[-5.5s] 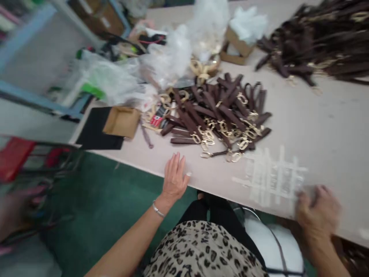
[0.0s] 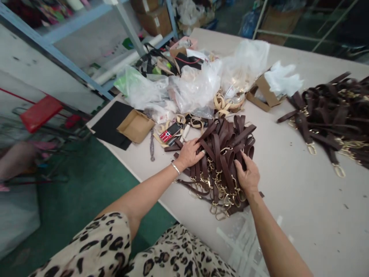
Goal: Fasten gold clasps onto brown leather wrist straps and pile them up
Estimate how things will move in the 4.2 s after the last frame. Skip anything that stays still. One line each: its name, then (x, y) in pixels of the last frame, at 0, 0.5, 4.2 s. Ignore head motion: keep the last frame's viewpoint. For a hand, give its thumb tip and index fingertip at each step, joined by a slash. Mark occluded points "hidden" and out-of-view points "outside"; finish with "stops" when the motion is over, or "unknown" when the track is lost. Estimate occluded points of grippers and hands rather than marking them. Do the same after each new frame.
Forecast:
pile of short brown straps with gold clasps: (222, 162) (209, 166) (165, 164)
large bundle of looped brown leather straps: (340, 117) (340, 117) (315, 152)
left hand: (203, 152)/(203, 144) (189, 160)/(190, 151) unknown
right hand: (236, 161)/(241, 153) (224, 171)/(230, 162) outside

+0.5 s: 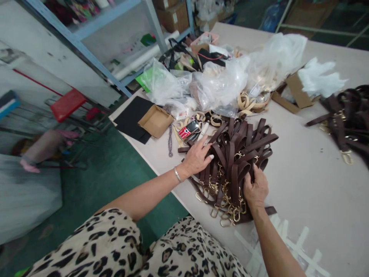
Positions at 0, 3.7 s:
pile of short brown straps with gold clasps: (232, 165) (200, 159)
large bundle of looped brown leather straps: (351, 123) outside
right hand: (248, 172)/(253, 164) outside

